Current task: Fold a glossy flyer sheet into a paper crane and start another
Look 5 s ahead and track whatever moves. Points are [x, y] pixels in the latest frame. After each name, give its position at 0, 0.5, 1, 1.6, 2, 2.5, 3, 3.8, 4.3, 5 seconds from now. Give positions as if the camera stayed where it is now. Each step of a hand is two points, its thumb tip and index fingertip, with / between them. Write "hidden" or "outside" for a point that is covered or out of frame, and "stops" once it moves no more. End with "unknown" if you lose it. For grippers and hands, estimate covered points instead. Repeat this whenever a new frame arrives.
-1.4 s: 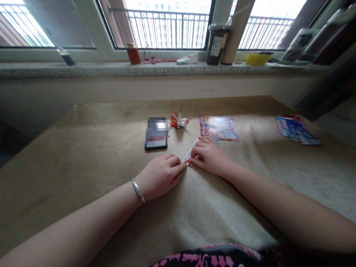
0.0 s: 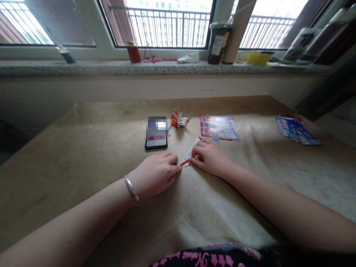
left hand: [172, 173]/[179, 173] [171, 173]/[177, 175] [179, 173]/[185, 170] [172, 173]/[180, 172] [172, 170]/[178, 171] [180, 172]/[188, 168] [180, 173]/[185, 169] [181, 171]/[186, 166] stops
right hand: [189, 161]/[195, 159] [189, 161]/[195, 160] [190, 160]/[195, 160] [190, 160]/[195, 159] [190, 160]/[195, 160] [191, 161]/[189, 161] [191, 166]/[189, 166] [194, 163]/[194, 165] [195, 161]/[196, 164] [209, 160]/[209, 165]

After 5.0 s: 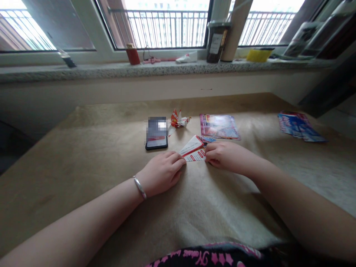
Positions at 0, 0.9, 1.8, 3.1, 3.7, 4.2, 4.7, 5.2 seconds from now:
folded glossy flyer sheet: [196, 149] [198, 150] [199, 151] [188, 162] [190, 158] [190, 158] [191, 159] [191, 161]
left hand: [182, 170]/[186, 165] [180, 169]/[185, 165] [176, 166]/[167, 171] [183, 179]/[187, 162] [193, 184]/[187, 153] [195, 181]/[189, 151] [194, 180]/[189, 146] [191, 175]/[188, 146]
right hand: [209, 159]/[209, 164] [221, 159]/[221, 164] [224, 162]/[221, 167] [203, 154]/[195, 154] [195, 164]/[192, 145] [195, 168]/[193, 149] [196, 165]/[192, 146] [198, 160]/[192, 151]

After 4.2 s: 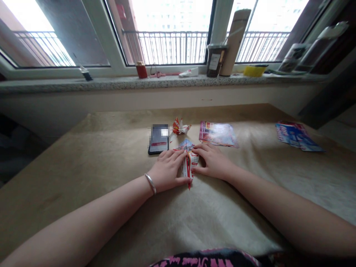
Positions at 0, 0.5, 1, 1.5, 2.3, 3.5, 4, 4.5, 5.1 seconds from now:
folded glossy flyer sheet: [189, 160] [189, 161] [190, 163] [190, 162] [190, 163] [187, 155] [189, 151] stops
left hand: [192, 181]/[188, 154] [192, 180]/[188, 150] [189, 176]/[187, 150] [188, 172]/[189, 150] [180, 166]/[184, 163] [175, 165]/[175, 163] [175, 161]/[180, 151] [186, 180]/[192, 159] [186, 178]/[182, 158]
right hand: [192, 169]/[192, 152] [193, 167]/[191, 150] [195, 163]/[190, 154] [195, 163]/[189, 150] [203, 166]/[197, 161] [203, 162]/[198, 163] [203, 156]/[202, 160] [199, 156]/[196, 142] [205, 157]/[197, 151]

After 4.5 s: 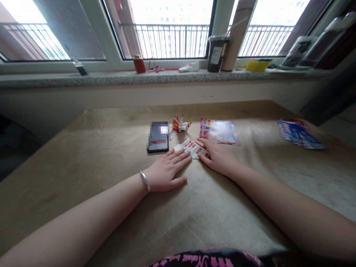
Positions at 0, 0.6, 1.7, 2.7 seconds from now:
left hand: [186, 180]/[192, 158] [186, 178]/[181, 157] [180, 166]/[182, 161] [182, 170]/[191, 169]
right hand: [200, 155]/[196, 140] [206, 155]/[197, 150] [202, 157]/[199, 145] [207, 166]/[203, 169]

